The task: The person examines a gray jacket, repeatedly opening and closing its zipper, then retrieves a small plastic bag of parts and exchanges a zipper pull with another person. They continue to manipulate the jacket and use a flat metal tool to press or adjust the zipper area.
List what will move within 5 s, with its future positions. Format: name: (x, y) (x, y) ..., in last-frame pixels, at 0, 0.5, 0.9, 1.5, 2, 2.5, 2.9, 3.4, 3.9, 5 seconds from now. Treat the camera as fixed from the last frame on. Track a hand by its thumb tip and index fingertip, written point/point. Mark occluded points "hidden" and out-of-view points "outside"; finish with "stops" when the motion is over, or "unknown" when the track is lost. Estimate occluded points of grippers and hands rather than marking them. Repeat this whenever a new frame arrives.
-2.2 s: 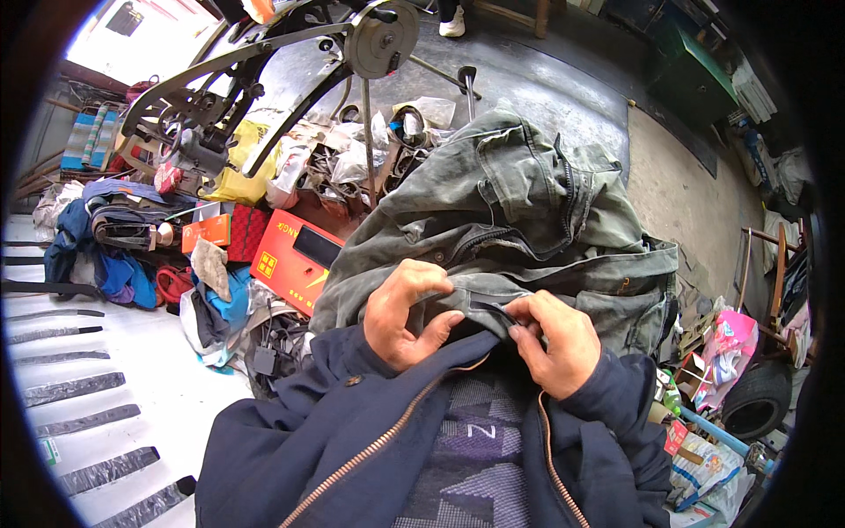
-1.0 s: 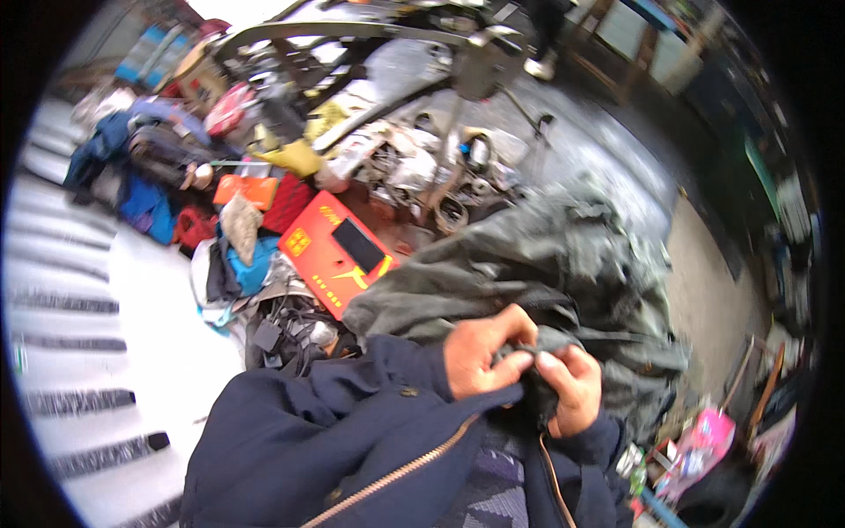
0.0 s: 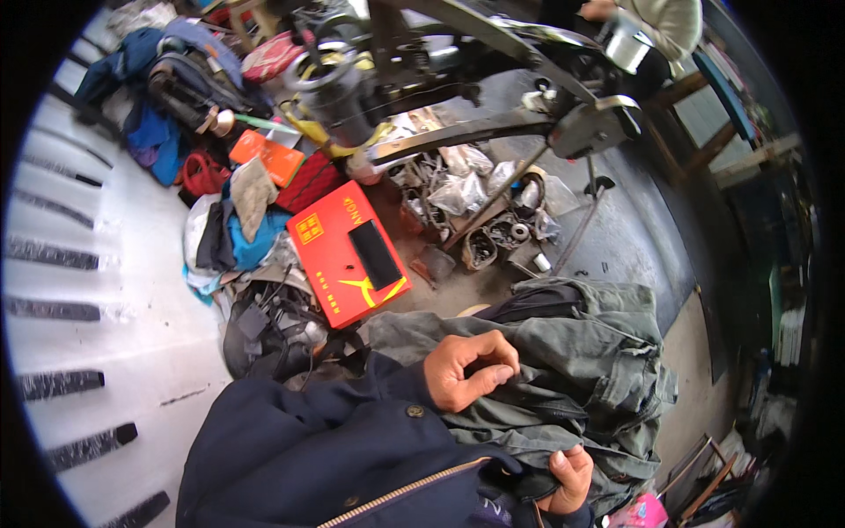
gray-green jacket: (554, 376) (601, 421) (576, 415) (568, 407) (564, 403) (567, 409) (570, 412) (574, 415) (589, 427) (606, 393)
flat metal blade tool: hidden hidden hidden hidden hidden hidden hidden hidden (615, 511) (629, 429)
left hand: (508, 371)/(513, 369) (521, 442)/(511, 399) (526, 398)/(502, 390) (521, 386)/(492, 381) (517, 381)/(490, 376) (520, 391)/(492, 384) (520, 398)/(492, 390) (519, 397)/(495, 392) (543, 394)/(520, 396) (575, 419)/(551, 427)
right hand: (554, 454)/(547, 431) (531, 437)/(514, 439) (587, 505)/(588, 497) (535, 487)/(545, 506) (530, 505)/(550, 514) (534, 483)/(539, 492) (532, 476)/(539, 487) (538, 481)/(539, 485) (626, 517)/(626, 513) (630, 427)/(627, 406)

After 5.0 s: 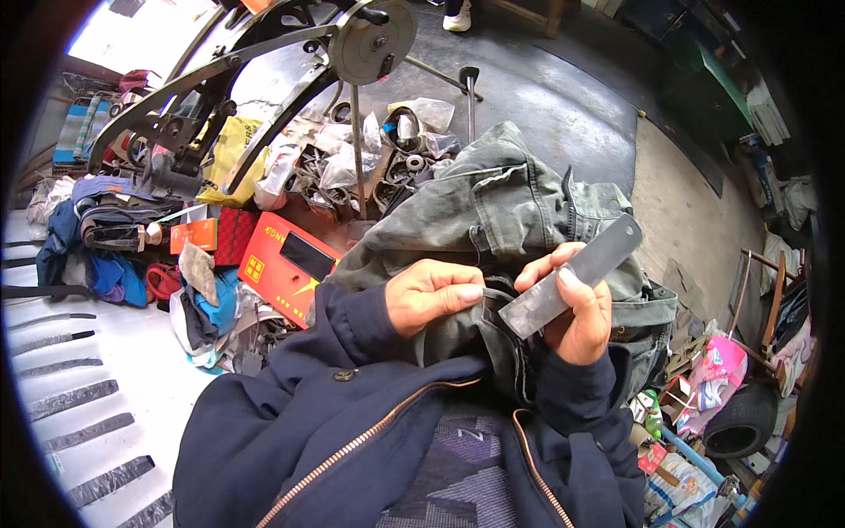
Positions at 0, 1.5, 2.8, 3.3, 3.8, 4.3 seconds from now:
flat metal blade tool: (572, 276) (551, 267) (547, 264) (544, 264) (552, 273) (552, 273)
right hand: (569, 273)/(553, 252) (531, 274)/(529, 250) (527, 275)/(522, 252) (526, 274)/(519, 251) (535, 279)/(528, 257) (534, 275)/(530, 255)

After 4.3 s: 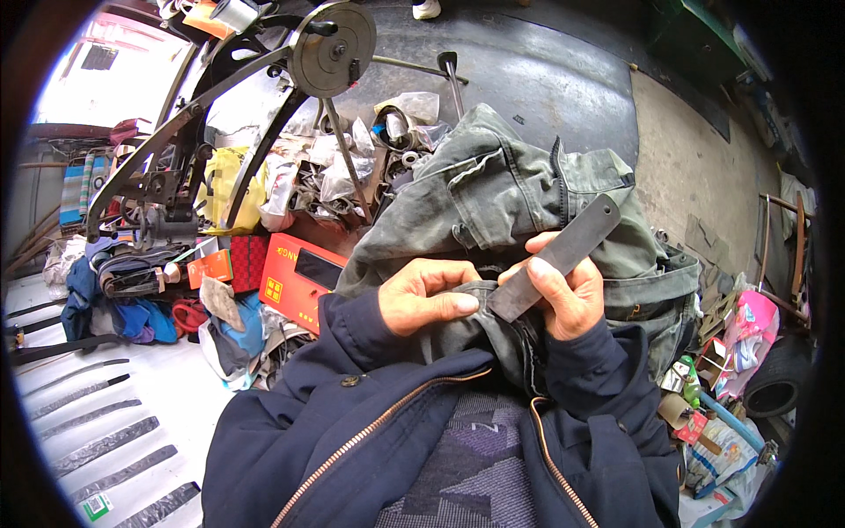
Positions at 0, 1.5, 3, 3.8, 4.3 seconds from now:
gray-green jacket: (508, 240) (507, 237) (550, 269) (515, 258) (511, 268)
left hand: (477, 302)/(481, 308) (475, 294)/(477, 305) (438, 283)/(438, 298) (458, 316)/(456, 322) (453, 325)/(459, 330)
right hand: (534, 263)/(529, 241) (524, 263)/(519, 240) (626, 380)/(633, 386) (475, 345)/(485, 326) (487, 354)/(493, 348)

